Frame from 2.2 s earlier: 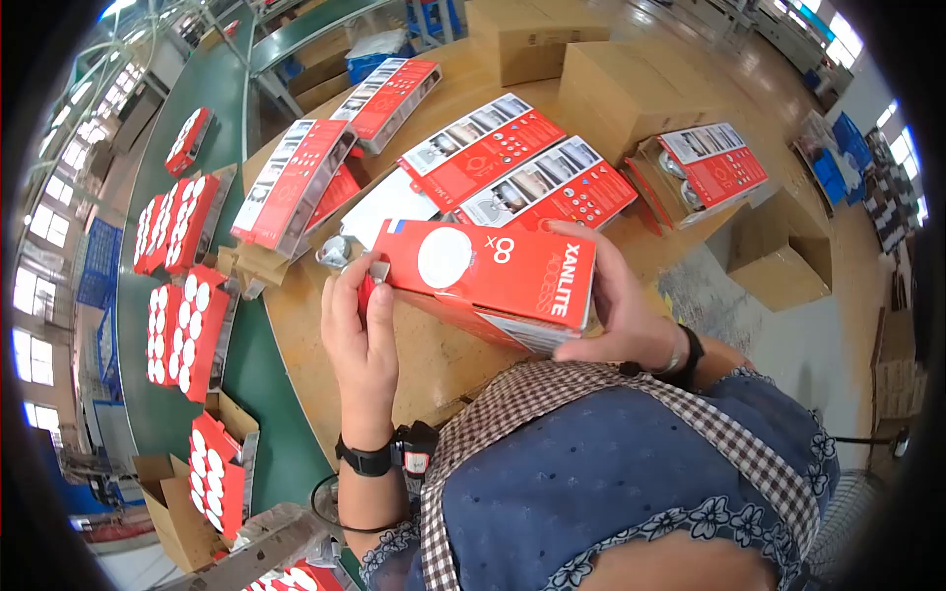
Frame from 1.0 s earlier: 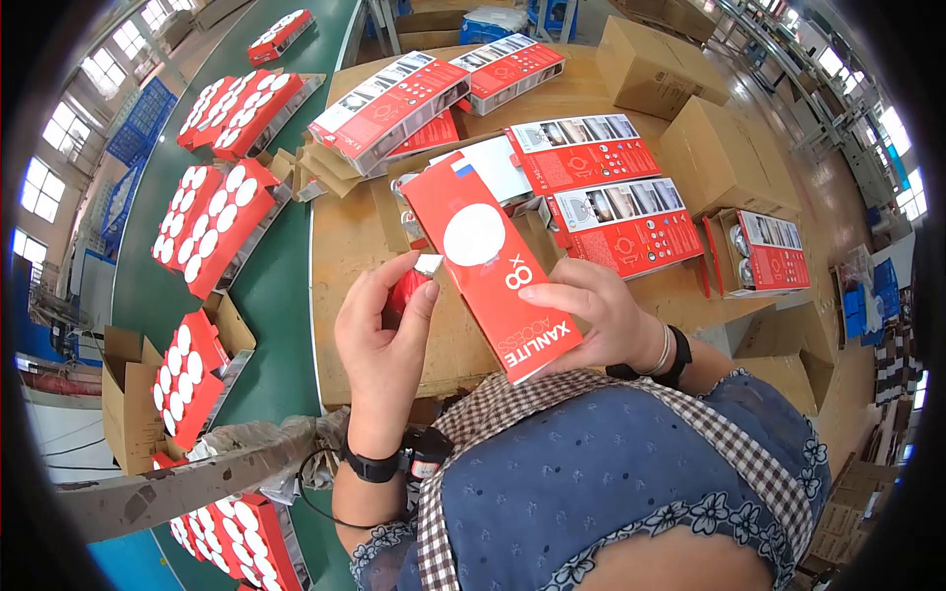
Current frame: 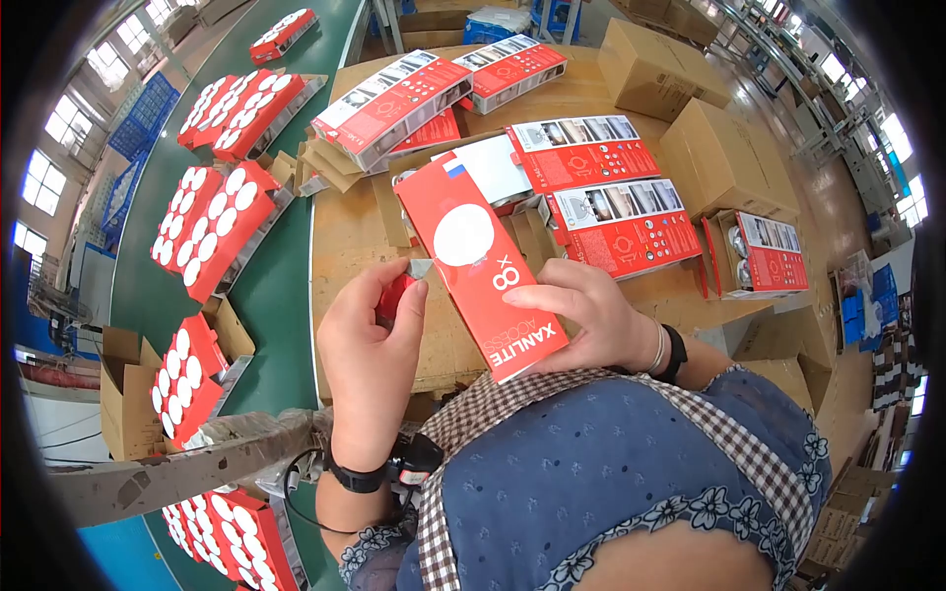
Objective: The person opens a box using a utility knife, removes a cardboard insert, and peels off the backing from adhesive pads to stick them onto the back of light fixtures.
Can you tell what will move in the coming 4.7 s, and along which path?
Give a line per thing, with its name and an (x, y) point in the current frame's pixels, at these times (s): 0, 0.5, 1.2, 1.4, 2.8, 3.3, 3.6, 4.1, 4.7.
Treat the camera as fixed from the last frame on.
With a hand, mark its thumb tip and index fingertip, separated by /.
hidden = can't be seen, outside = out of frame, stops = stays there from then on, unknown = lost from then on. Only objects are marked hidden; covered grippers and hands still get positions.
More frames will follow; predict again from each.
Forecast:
red Xanlite product box: (480, 263) (488, 264) (493, 271) (491, 272) (490, 275) (489, 286) (497, 287) (505, 276) (502, 280)
red utility knife: (398, 290) (407, 289) (411, 293) (414, 296) (423, 300) (418, 316) (423, 317) (439, 323) (441, 316)
left hand: (418, 288)/(403, 270) (421, 288)/(411, 270) (433, 288)/(419, 272) (435, 291)/(419, 275) (443, 299)/(427, 278) (428, 327)/(424, 296) (432, 330)/(429, 300) (459, 328)/(447, 303) (453, 322)/(440, 298)
right hand: (522, 371)/(502, 295) (527, 373)/(510, 293) (535, 376)/(514, 309) (532, 376)/(512, 307) (532, 377)/(508, 313) (542, 375)/(518, 317) (553, 373)/(527, 317) (550, 365)/(532, 304) (551, 363)/(534, 310)

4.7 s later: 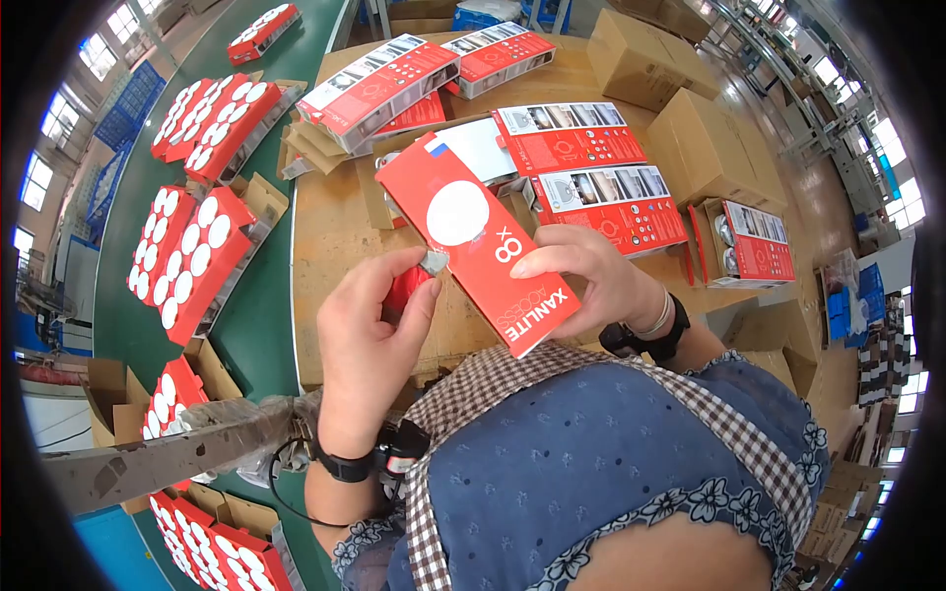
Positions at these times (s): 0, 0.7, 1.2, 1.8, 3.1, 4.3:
red Xanlite product box: (476, 242) (507, 249) (562, 192) (567, 167) (589, 157) (568, 142)
red utility knife: (412, 279) (386, 213) (474, 164) (496, 140) (559, 122) (511, 91)
left hand: (425, 285)/(411, 260) (435, 222)/(407, 181) (532, 208)/(491, 145) (541, 179)/(507, 118) (547, 126)/(569, 95) (543, 102)/(519, 82)
right hand: (531, 334)/(509, 270) (599, 277)/(546, 204) (597, 235)/(586, 209) (591, 200)/(587, 180) (589, 165)/(596, 145) (571, 166)/(604, 146)

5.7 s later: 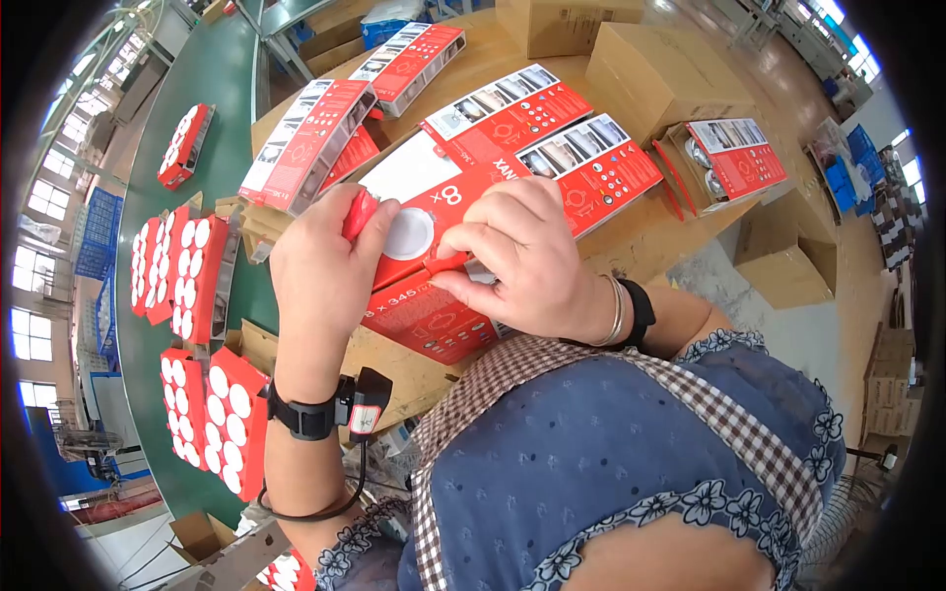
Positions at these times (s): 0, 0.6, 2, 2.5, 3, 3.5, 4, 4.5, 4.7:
red Xanlite product box: (436, 266) (438, 267) (424, 269) (443, 246) (466, 261) (478, 274) (492, 262) (455, 264) (439, 270)
red utility knife: (359, 214) (360, 200) (357, 164) (414, 226) (413, 246) (455, 259) (482, 241) (454, 371) (372, 412)
left hand: (389, 208)/(360, 203) (385, 190)/(359, 194) (335, 184)/(356, 131) (393, 246)/(387, 190) (387, 262)/(383, 235) (430, 273)/(427, 251) (447, 256)/(451, 220) (445, 356)/(447, 324) (408, 368)/(377, 363)
right hand: (450, 286)/(462, 263) (463, 278)/(461, 258) (479, 310)/(478, 290) (490, 307)/(478, 300) (523, 333)/(520, 321) (539, 226)/(551, 154) (572, 205)/(565, 181) (536, 185)/(516, 160) (532, 188)/(512, 160)

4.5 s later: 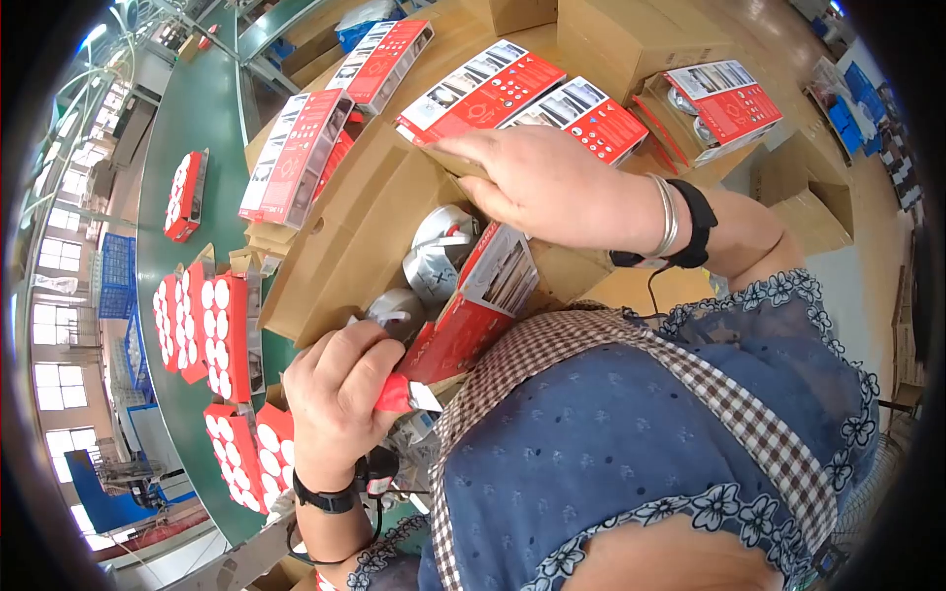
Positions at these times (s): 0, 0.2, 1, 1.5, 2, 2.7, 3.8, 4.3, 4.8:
red Xanlite product box: (414, 273) (403, 280) (371, 230) (379, 55) (472, 79) (410, 133) stops
red utility knife: (401, 394) (328, 439) hidden hidden (418, 185) (366, 373) (358, 360) stops
red Xanlite product box: (584, 118) (584, 118) (584, 118) (584, 118) (584, 118) (584, 118) (477, 197) (482, 203) (480, 210)
left hand: (404, 374)/(395, 345) (367, 390)/(335, 390) (317, 374)/(297, 338) (291, 136)/(308, 130) (387, 187)/(417, 188) (372, 367)/(364, 369) (446, 246)/(449, 248) (450, 246)/(455, 245) (443, 221)/(422, 197)
right hand: (474, 179)/(451, 155) (467, 184)/(445, 156) (416, 274)/(383, 148) (613, 188)/(608, 176) (624, 187)/(620, 178) (484, 280)/(463, 268) (490, 265)/(476, 259) (495, 265)/(482, 258) (504, 286)/(485, 294)

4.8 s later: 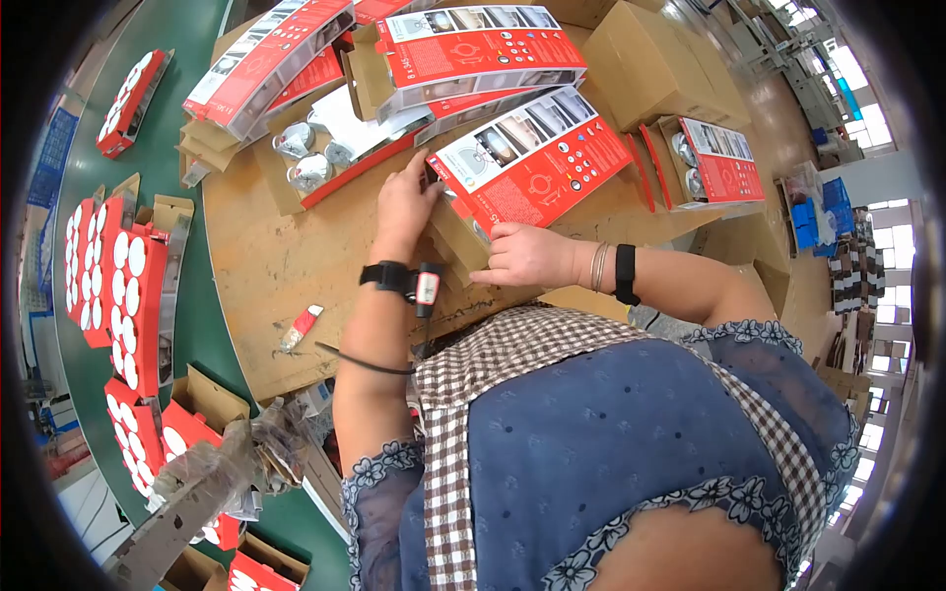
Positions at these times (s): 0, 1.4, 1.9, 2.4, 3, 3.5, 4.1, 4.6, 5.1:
red Xanlite product box: (529, 163) (518, 189) (525, 217) (550, 203) (562, 185) (577, 170) (590, 155) stops
cardboard tray of light fixtures: hidden (438, 244) (418, 258) (383, 241) (406, 221) (406, 221) (406, 221) (406, 221) (351, 219)
white paper sheet: hidden hidden hidden (436, 225) (411, 211) (345, 203) (376, 160) (480, 202) hidden
left hand: (435, 185)/(419, 152) (416, 251)/(404, 255) (406, 241)/(394, 234) (329, 246)/(322, 246) (296, 233)/(268, 229) (291, 240)/(286, 242) (294, 215)/(288, 216) (461, 218)/(447, 209) (323, 287)/(318, 273)
right hand: (503, 272)/(479, 277) (588, 149)/(600, 132) (621, 182)/(604, 186) (641, 176)/(632, 177) (643, 162)/(645, 160) (523, 246)/(512, 236) (574, 230)/(577, 227) (552, 244)/(555, 241) (533, 217)/(532, 216)

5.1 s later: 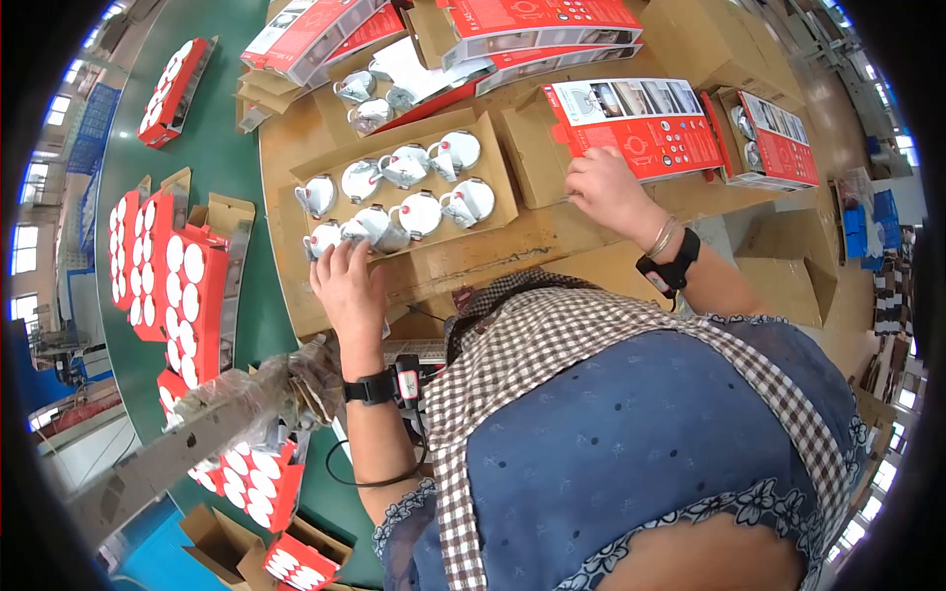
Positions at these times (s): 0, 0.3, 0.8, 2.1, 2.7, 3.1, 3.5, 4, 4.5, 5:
cardboard tray of light fixtures: (399, 195) (412, 187) (418, 177) (440, 171) stops
left hand: (374, 260)/(368, 247) (405, 257)/(404, 249) (424, 248)/(408, 214) (496, 222)/(499, 202) (505, 217)/(519, 173) (507, 210)/(522, 175) (496, 213)/(512, 185) (507, 208)/(525, 180) (503, 210)/(523, 182) (497, 218)/(518, 186)
right hand: (577, 191)/(576, 189) (500, 192)/(499, 183) (494, 207)/(478, 180) (540, 173)/(541, 172) (545, 177)/(542, 173) (568, 178)/(563, 164) (549, 165)/(544, 162) (554, 179)/(547, 174) (543, 180)/(540, 175) (534, 175)/(534, 174)

